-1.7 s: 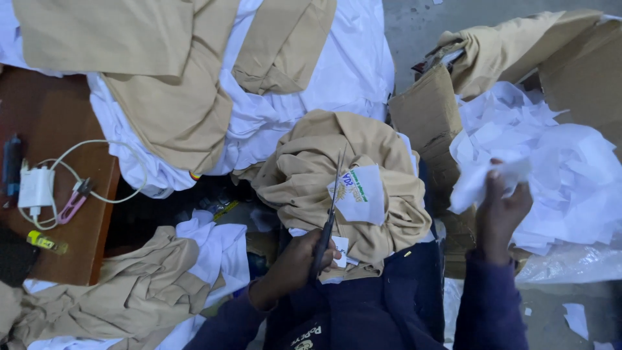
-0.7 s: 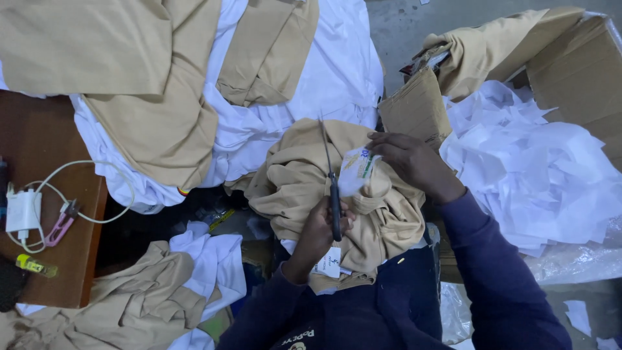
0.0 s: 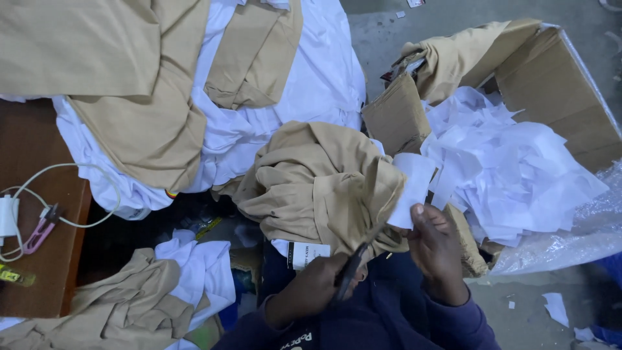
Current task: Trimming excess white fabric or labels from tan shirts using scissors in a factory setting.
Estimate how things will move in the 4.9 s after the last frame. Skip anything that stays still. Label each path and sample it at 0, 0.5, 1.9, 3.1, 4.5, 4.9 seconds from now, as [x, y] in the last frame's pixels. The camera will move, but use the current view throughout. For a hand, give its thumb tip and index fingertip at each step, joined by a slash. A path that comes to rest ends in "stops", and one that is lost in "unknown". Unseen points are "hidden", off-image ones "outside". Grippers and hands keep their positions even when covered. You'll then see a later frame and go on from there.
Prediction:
black-handled scissors: [362, 249] [325, 254] [301, 252] [289, 197] [329, 180] [257, 176]
white backing scrap: [411, 190] [374, 185] [338, 217] hidden hidden hidden
left hand: [353, 284]/[356, 270] [314, 295]/[314, 287] [278, 289]/[274, 279] [296, 228]/[289, 226] [321, 203]/[315, 199] [278, 197]/[277, 195]
right hand: [415, 209]/[402, 219] [372, 208]/[369, 227] [338, 235]/[338, 244] [511, 166]/[513, 189] [334, 241]/[340, 198] [336, 229]/[348, 208]

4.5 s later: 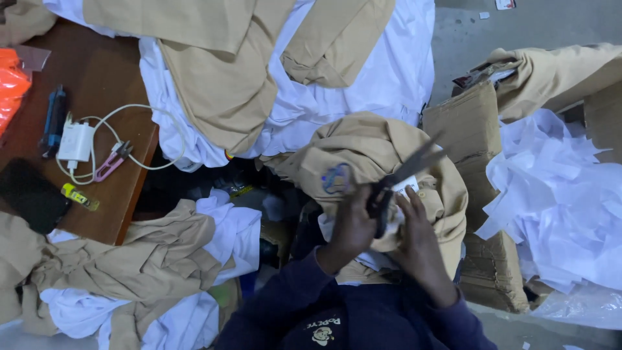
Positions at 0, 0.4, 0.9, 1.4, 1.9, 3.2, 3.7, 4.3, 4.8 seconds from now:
black-handled scissors: [395, 180] [322, 159] [293, 177] [350, 170] [331, 184] [144, 223] [265, 195] [353, 175] [414, 254]
tan shirt with blue oval logo: [379, 185] [378, 185] [371, 194] [389, 190] [380, 189] [240, 246] [88, 325] [160, 261] [160, 261]
white shirt with striped logo: hidden hidden hidden hidden hidden [396, 202] [396, 202] [396, 202] [408, 207]
left hand: [380, 201]/[375, 195] [338, 185]/[337, 183] [327, 213]/[322, 210] [367, 203]/[353, 194] [358, 216]/[345, 208] [165, 262]/[164, 247] [5, 224]/[3, 225] [363, 203]/[355, 191] [422, 279]/[413, 265]
right hand: [383, 242]/[400, 200] [388, 230]/[404, 212] [433, 248]/[433, 220] [474, 263]/[454, 212] [495, 190]/[492, 194] [435, 188]/[428, 190] [460, 193]/[460, 189] [421, 216]/[409, 211] [445, 220]/[425, 231]

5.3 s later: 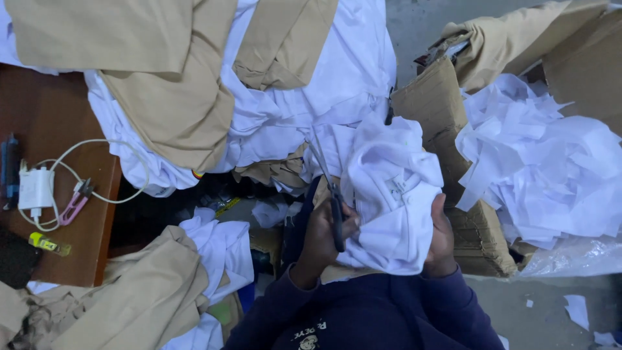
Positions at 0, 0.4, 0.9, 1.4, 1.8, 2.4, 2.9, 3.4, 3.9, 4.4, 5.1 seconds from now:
black-handled scissors: [331, 187] [337, 182] [319, 171] [314, 175] [353, 194] [321, 163] [313, 161] [277, 161] [287, 161] [287, 160] [311, 178]
white shirt with striped logo: [387, 194] [378, 195] [376, 180] [375, 181] [386, 180] [371, 186] [371, 187] [361, 180] [364, 179] [361, 178] [372, 184]
left hand: [357, 215]/[348, 209] [360, 212]/[348, 208] [345, 190]/[338, 180] [358, 221]/[353, 209] [381, 237]/[377, 227] [352, 191]/[338, 182] [347, 191]/[336, 183] [331, 181]/[322, 174] [350, 188]/[334, 166] [349, 185]/[338, 171] [355, 220]/[342, 210]
right hand: [432, 207]/[398, 207] [435, 204]/[396, 178] [446, 196]/[415, 168] [426, 211]/[403, 192] [423, 222]/[406, 207] [393, 192]/[381, 185] [390, 199]/[384, 196] [366, 218]/[369, 209] [388, 222]/[401, 208] [370, 201]/[373, 185] [396, 201]/[401, 182]

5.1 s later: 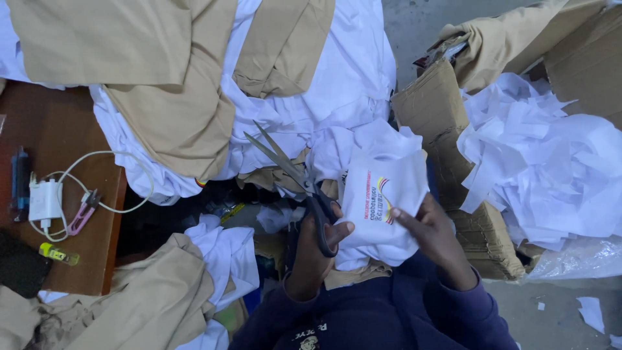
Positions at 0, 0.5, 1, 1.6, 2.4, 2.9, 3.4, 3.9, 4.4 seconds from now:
black-handled scissors: [309, 186] [320, 204] [408, 261] [327, 193] [351, 209] [305, 305] [333, 266] [347, 257] [363, 250]
long white backing strip: hidden hidden hidden hidden [396, 227] [390, 215] [393, 220] [399, 223] [406, 225]
left hand: [354, 227]/[341, 217] [338, 231]/[329, 222] [363, 252]/[362, 251] [361, 232]/[361, 226] [358, 242]/[357, 242] [289, 332]/[295, 328] [317, 306]/[315, 303] [331, 292]/[330, 292] [354, 277]/[342, 280]
right hand: [394, 207]/[399, 188] [396, 233]/[418, 253] [418, 235]/[433, 234] [359, 251]/[373, 237] [400, 236]/[387, 237] [398, 213]/[394, 227] [387, 229]/[378, 228] [388, 235]/[380, 229] [394, 242]/[390, 252]

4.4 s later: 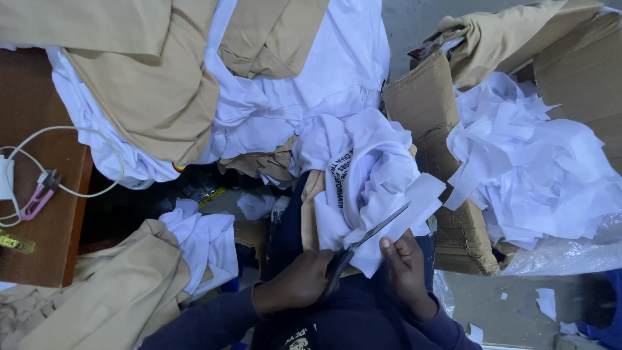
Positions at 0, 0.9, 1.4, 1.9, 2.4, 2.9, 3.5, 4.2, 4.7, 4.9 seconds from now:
black-handled scissors: [354, 247] [369, 222] [425, 136] [269, 145] [288, 213] [283, 185] [344, 245] [333, 247] [346, 231] [348, 225]
white shirt with striped logo: [360, 175] [362, 174] [370, 189] [359, 182] [376, 182] [349, 173] [363, 166] stops
long white backing strip: [398, 224] [391, 225] [474, 183] hidden hidden hidden hidden hidden hidden hidden
left hand: [343, 275]/[331, 277] [358, 265]/[356, 258] [411, 181]/[402, 156] [322, 155]/[309, 155] [348, 246]/[342, 209] [321, 204]/[308, 200] [328, 276]/[318, 274] [319, 280]/[314, 272] [333, 268]/[327, 260] [330, 267]/[327, 261]
right hand: [386, 241]/[380, 249] [374, 247]/[374, 260] [460, 200]/[458, 189] [409, 234]/[407, 218] [434, 181]/[438, 191] [350, 210]/[355, 192] [383, 189]/[373, 194] [392, 202]/[381, 191] [371, 219]/[362, 217] [369, 221]/[360, 216]

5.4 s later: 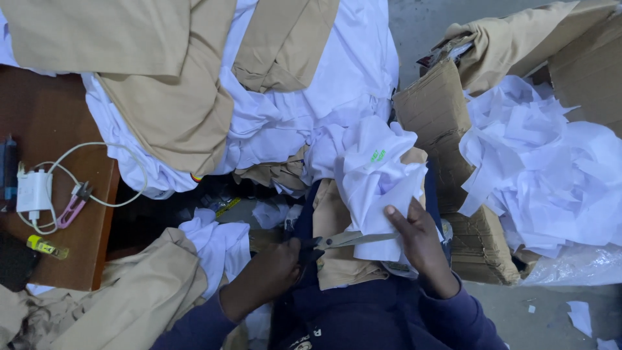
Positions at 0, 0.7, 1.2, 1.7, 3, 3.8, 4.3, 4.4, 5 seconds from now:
black-handled scissors: [327, 242] [336, 256] [336, 261] [336, 260] [349, 240] [316, 229] [298, 196] [311, 196] [345, 256]
white shirt with striped logo: [374, 177] [373, 176] [374, 175] [375, 173] [372, 177] [445, 166] [345, 179] [347, 185] [385, 189]
left hand: [299, 266]/[298, 261] [316, 280]/[307, 281] [323, 281]/[311, 284] [308, 284]/[301, 292] [318, 259]/[319, 248] [295, 254]/[294, 249] [312, 225]/[301, 218] [333, 230]/[316, 222] [356, 283]/[342, 273]
right hand: [392, 208]/[388, 193] [400, 242]/[403, 241] [386, 251]/[390, 238] [384, 261]/[391, 242] [389, 256]/[387, 236] [480, 206]/[499, 224] [361, 239]/[365, 241] [366, 243]/[376, 240] [394, 256]/[420, 265]

